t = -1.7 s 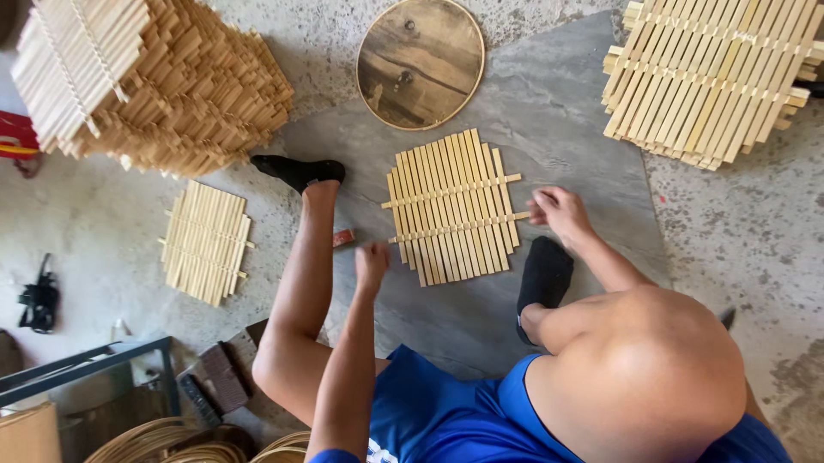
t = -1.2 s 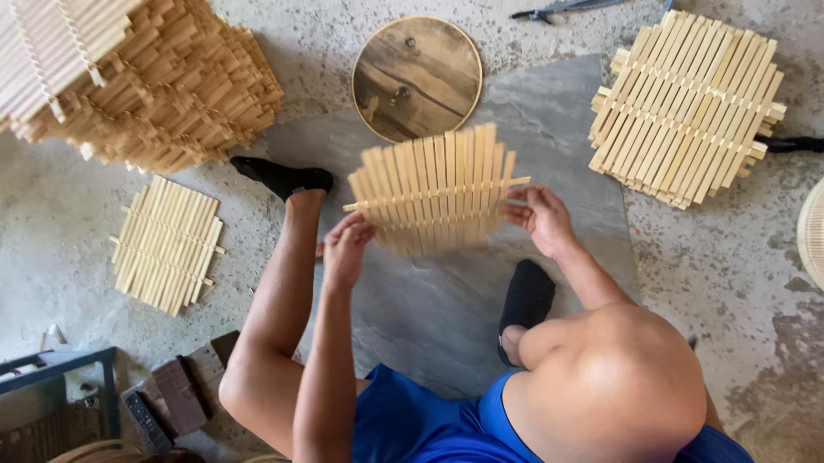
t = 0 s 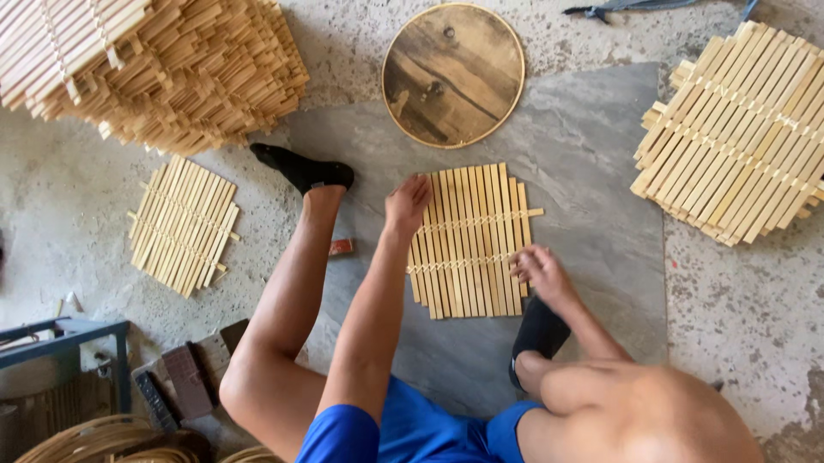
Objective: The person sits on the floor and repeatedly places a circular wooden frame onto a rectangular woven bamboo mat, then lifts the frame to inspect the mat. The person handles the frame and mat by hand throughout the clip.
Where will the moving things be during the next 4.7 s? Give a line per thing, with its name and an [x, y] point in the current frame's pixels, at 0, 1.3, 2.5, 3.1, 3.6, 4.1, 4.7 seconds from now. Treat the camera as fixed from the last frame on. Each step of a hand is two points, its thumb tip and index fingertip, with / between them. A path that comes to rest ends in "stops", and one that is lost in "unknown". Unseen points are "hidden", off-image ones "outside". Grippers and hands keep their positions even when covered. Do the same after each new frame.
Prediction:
round wooden disc with bamboo rim: [453, 76] [455, 260] [460, 257] [466, 252] [467, 251] [473, 249] [477, 242]
left hand: [410, 181]/[416, 175] [408, 290]/[410, 286] [412, 290]/[409, 287] [410, 282]/[410, 282] [402, 275]/[400, 274] [407, 272]/[406, 269] [408, 266]/[409, 264]
right hand: [525, 255]/[517, 257] [564, 279]/[558, 276] [563, 267]/[559, 266] [567, 268]/[562, 267] [574, 259]/[569, 258] [572, 257]/[567, 257] [570, 249]/[563, 249]

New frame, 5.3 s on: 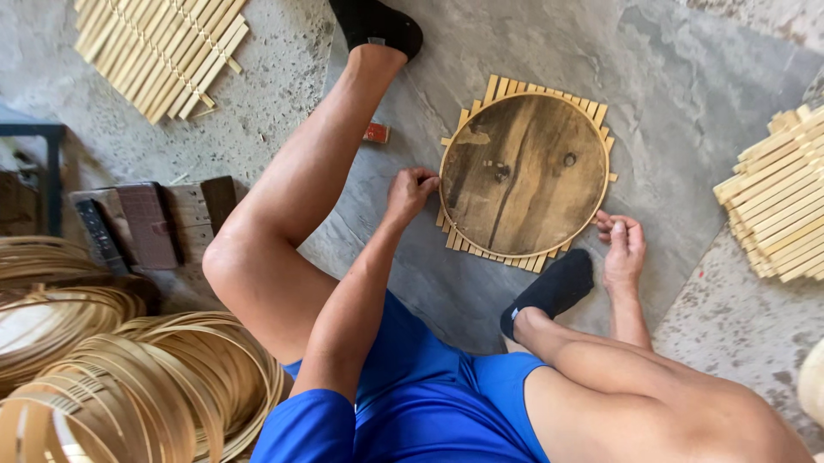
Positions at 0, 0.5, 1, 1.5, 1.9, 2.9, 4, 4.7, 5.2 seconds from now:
round wooden disc with bamboo rim: [524, 175] [525, 173] [528, 165] [536, 172] [543, 171] [529, 172] stops
left hand: [437, 181]/[435, 178] [439, 180]/[439, 178] [441, 174]/[437, 171] [444, 178]/[442, 175] [442, 176]/[440, 174] [531, 229]/[544, 160] [540, 197]/[555, 156] [539, 237]/[550, 163] [535, 240]/[551, 163]
right hand: [619, 222]/[612, 219] [628, 221]/[623, 218] [630, 216]/[623, 213] [633, 218]/[624, 214] [643, 218]/[632, 213] [640, 159]/[641, 149] [484, 113]/[482, 112] [621, 125]/[623, 118] [632, 203]/[637, 198]

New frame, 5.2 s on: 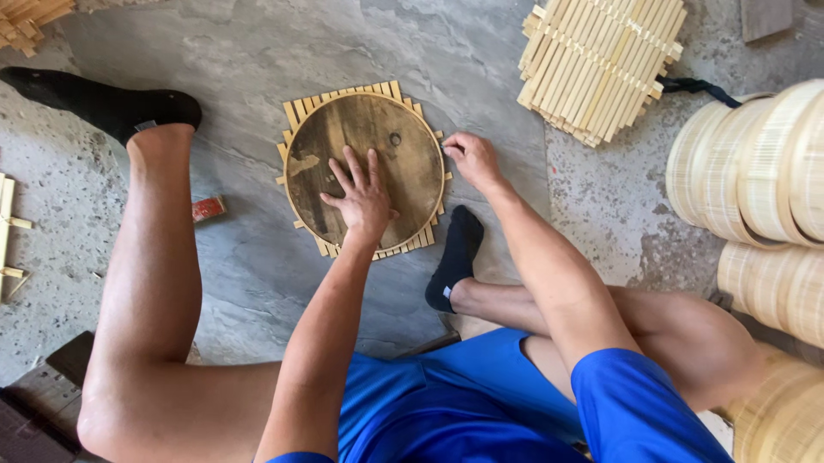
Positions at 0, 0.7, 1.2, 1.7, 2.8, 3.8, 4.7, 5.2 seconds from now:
round wooden disc with bamboo rim: [364, 171] [364, 171] [364, 171] [364, 171] [364, 171] [373, 174] outside outside
woven bamboo slat mat: [363, 170] [363, 170] [363, 170] [363, 170] [363, 170] [363, 170] [383, 161] [254, 126]
small blue pen: hidden hidden hidden hidden [397, 242] [538, 154] [456, 171] [453, 162]
left hand: [399, 219]/[370, 149] [376, 191]/[364, 147] [379, 177]/[366, 136] [381, 172]/[367, 131] [366, 183]/[358, 141] [311, 187]/[301, 195] [295, 177]/[294, 183] [160, 233]/[165, 224]
right hand: [448, 149]/[449, 144] [386, 244]/[386, 235] [298, 239]/[291, 232] [317, 257]/[311, 251] [418, 248]/[405, 245] [540, 147]/[534, 146] [459, 157]/[451, 162] [457, 149]/[449, 153]

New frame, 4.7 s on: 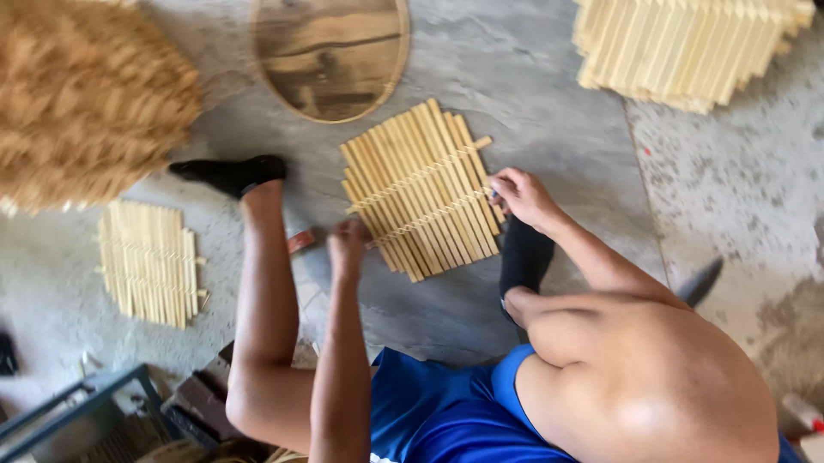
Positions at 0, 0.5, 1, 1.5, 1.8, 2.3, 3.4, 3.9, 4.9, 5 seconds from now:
woven bamboo slat mat: [422, 192] [279, 208] [58, 300] [102, 291] [108, 273] stops
woven bamboo slat mat: [682, 32] [682, 32] [682, 32] [682, 32] [682, 32] [682, 32] [386, 197] [387, 223] [388, 203] [392, 202]
small blue pen: [493, 195] [481, 190] [477, 199] [472, 207] [478, 212] [487, 219] [497, 180] [459, 189] [462, 197] [466, 197]
left hand: [349, 219]/[352, 221] [223, 302]/[229, 294] [106, 333]/[108, 333] [142, 312]/[149, 302] [128, 248]/[145, 242] [501, 65]/[499, 72] [336, 252]/[345, 253] [316, 232]/[331, 230] [330, 246]/[331, 237] [328, 243]/[330, 236]
right hand: [493, 181]/[489, 184] [483, 177]/[476, 181] [460, 192]/[460, 198] [463, 189]/[466, 194] [479, 201]/[476, 208] [492, 204]/[485, 209] [505, 169]/[498, 173] [462, 170]/[457, 176] [460, 183]/[464, 184] [464, 180]/[468, 181]

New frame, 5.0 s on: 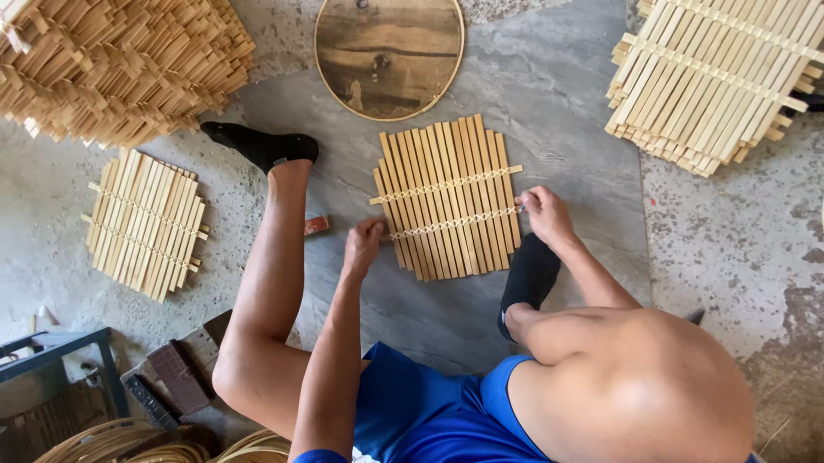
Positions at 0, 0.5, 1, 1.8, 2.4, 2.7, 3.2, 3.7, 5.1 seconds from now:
round wooden disc with bamboo rim: [389, 48] [389, 48] [389, 48] [442, 173] [462, 198] [461, 192] [459, 190] stops
woven bamboo slat mat: [448, 197] [459, 180] stops
small blue pen: [520, 208] [483, 220] [486, 220] [534, 206] [533, 225] [544, 206] [541, 206] [541, 208] [545, 199]
left hand: [375, 222]/[377, 216] [392, 119]/[394, 106] [378, 105]/[383, 100] [366, 196]/[368, 191] [373, 203]/[370, 197] [378, 216]/[377, 216] [380, 215]/[378, 215] stops
right hand: [523, 192]/[525, 194] [485, 208]/[475, 213] [488, 208]/[477, 212] [542, 199]/[532, 203] [537, 209]/[539, 213] [550, 192]/[543, 198] [546, 194]/[538, 200] [546, 193]/[539, 200] [550, 187]/[543, 193]

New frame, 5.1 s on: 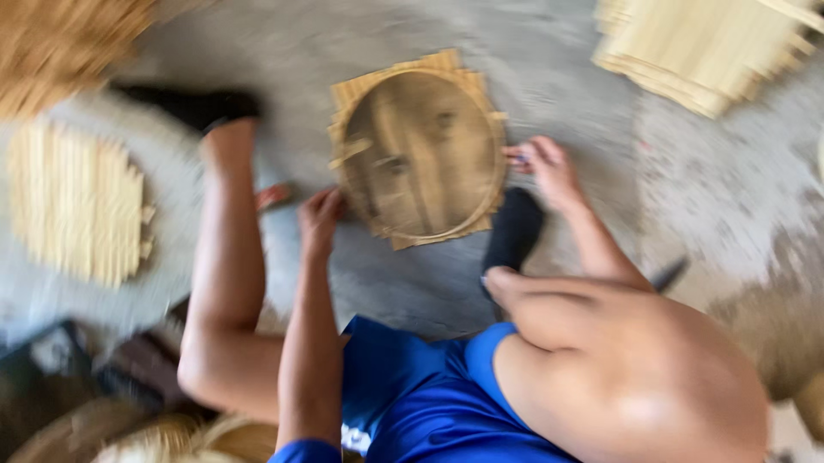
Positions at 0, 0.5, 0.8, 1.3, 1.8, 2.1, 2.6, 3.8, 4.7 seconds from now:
round wooden disc with bamboo rim: [420, 154] [414, 143] [413, 145] [413, 144] [414, 144] [415, 143] [411, 135] [435, 141] [406, 139]
small blue pen: [521, 158] [526, 145] [528, 146] [528, 142] [529, 144] [533, 142] [529, 138] [534, 145] [528, 118]
left hand: [336, 193]/[342, 192] [340, 179]/[339, 178] [343, 180]/[343, 178] [345, 179]/[344, 177] [341, 178]/[341, 176] [345, 182]/[343, 177] [341, 177]/[339, 174] [361, 182]/[358, 180] [381, 172]/[372, 149]
right hand: [526, 144]/[519, 151] [531, 133]/[527, 138] [533, 131]/[528, 136] [534, 128]/[529, 134] [533, 129]/[528, 135] [535, 127]/[530, 132] [535, 126]/[529, 129] [541, 129]/[531, 136] [535, 104]/[531, 108]

